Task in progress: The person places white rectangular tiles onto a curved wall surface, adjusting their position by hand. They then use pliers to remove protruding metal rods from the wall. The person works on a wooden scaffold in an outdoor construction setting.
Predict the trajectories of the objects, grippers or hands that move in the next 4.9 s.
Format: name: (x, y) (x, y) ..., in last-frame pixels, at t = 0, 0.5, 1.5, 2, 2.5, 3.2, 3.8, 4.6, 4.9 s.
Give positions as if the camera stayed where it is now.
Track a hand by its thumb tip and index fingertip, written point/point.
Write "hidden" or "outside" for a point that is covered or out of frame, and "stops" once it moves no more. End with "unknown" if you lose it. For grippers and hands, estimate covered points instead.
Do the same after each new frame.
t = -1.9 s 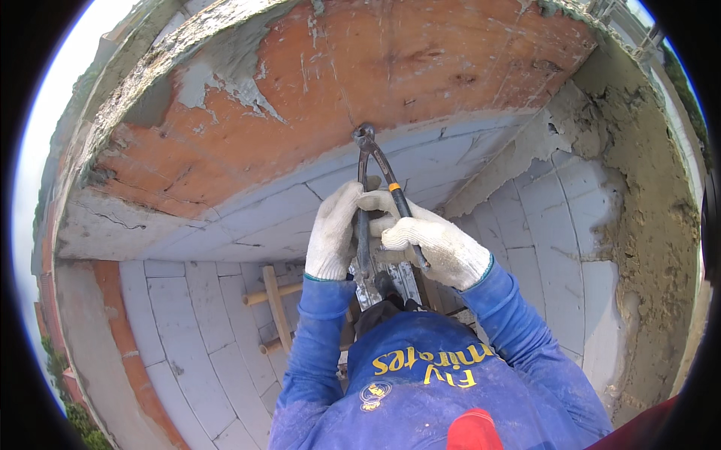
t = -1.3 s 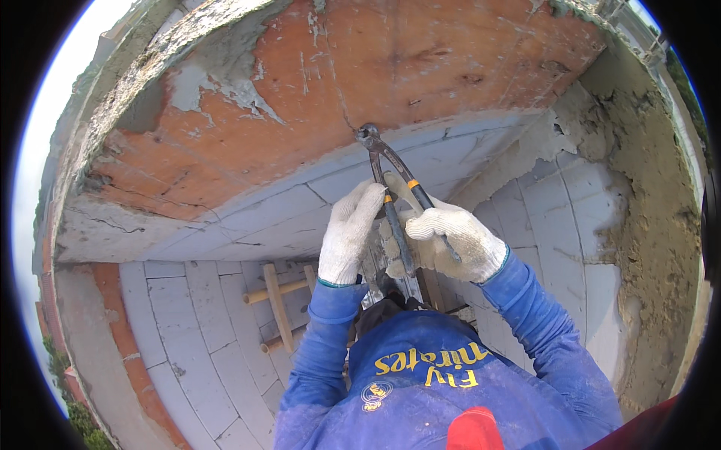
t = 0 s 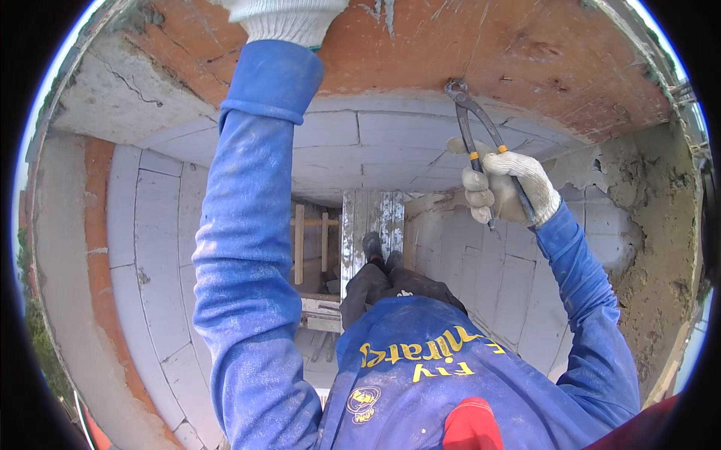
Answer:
steel pincer pliers: (486, 146) (453, 147) (478, 141) (486, 147) (483, 147) (472, 155) (472, 146) stops
thin tie wire: (468, 48) (468, 54) (477, 47) (488, 49) (474, 46) (505, 56) (500, 49) (490, 53) (486, 51)
right hand: (497, 151)/(455, 148) (446, 153)/(425, 133) (470, 147)/(455, 138) (480, 160)/(465, 145) (464, 170)/(466, 153) (464, 173)/(446, 153) (466, 166)/(457, 140) (457, 160)/(450, 137) (457, 155)/(452, 150)

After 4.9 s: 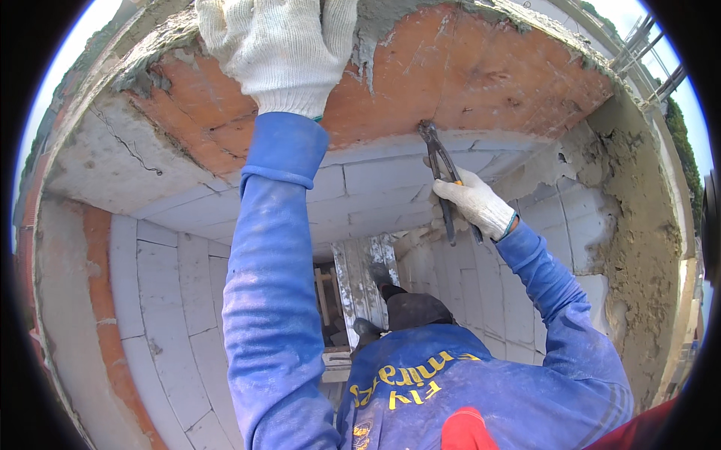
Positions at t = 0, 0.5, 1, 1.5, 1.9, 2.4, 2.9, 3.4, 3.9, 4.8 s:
steel pincer pliers: (446, 174) (444, 174) (434, 175) (428, 175) (426, 161) (428, 153) (490, 241) (524, 217) (560, 189) (442, 273)
thin tie wire: (444, 88) (442, 87) (418, 89) (398, 90) (393, 89) (414, 88) (465, 100) hidden hidden hidden
left hand: outside outside outside outside outside outside outside (359, 292)/(349, 286) (301, 427)/(315, 430) (263, 150)/(271, 167)
right hand: (436, 186)/(430, 183) (434, 182)/(427, 171) (427, 181)/(420, 169) (425, 182)/(416, 166) (425, 174)/(420, 151) (422, 170)/(416, 155) (489, 258)/(470, 234) unknown

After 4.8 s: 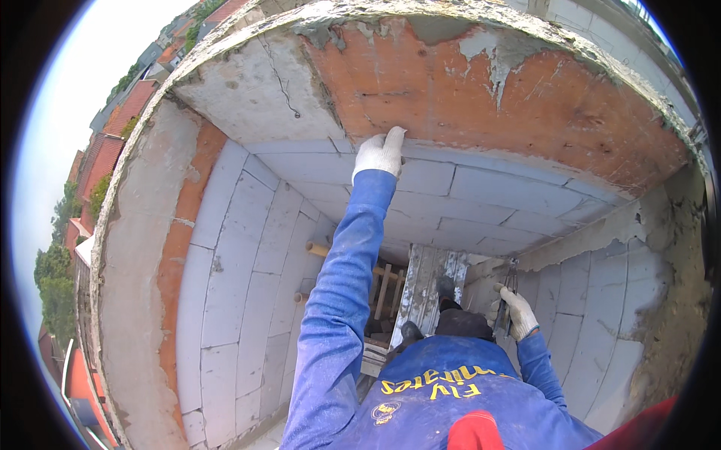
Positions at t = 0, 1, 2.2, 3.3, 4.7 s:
steel pincer pliers: (507, 295) (518, 308) (528, 306) (527, 289) (307, 44)
orange plywood formwork board: (496, 101) (496, 101) (496, 101) (496, 101) (516, 107)
thin tie wire: (381, 84) (467, 53) (271, 91) stops
left hand: (393, 129)/(394, 147) (505, 144)/(506, 167) (325, 117)/(298, 129) (340, 132)/(350, 121) (338, 76)/(324, 90)
right hand: (504, 289)/(497, 288) (512, 304)/(510, 309) (527, 295)/(523, 301) (521, 293)/(519, 289) (329, 48)/(340, 29)

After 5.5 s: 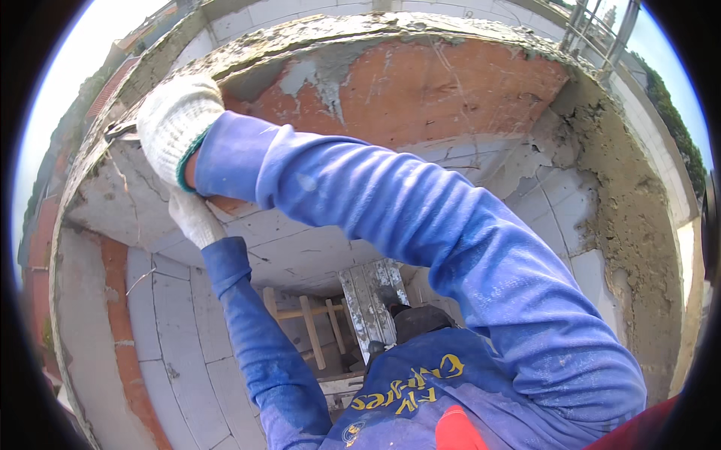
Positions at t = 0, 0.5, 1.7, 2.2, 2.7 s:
steel pincer pliers: (130, 132) (138, 240) (443, 32) (372, 164) (433, 163)
orange plywood formwork board: (366, 99) (389, 134) (359, 153) (408, 177) (378, 236)
left hand: (169, 175)/(189, 173) (236, 247)/(209, 240) (152, 280)/(174, 260) (245, 304)/(246, 296) (229, 365)/(210, 342)
right hand: (172, 156)/(172, 138) (190, 261)/(183, 239) (423, 64)/(446, 44) (375, 196)/(397, 157) (430, 204)/(457, 151)

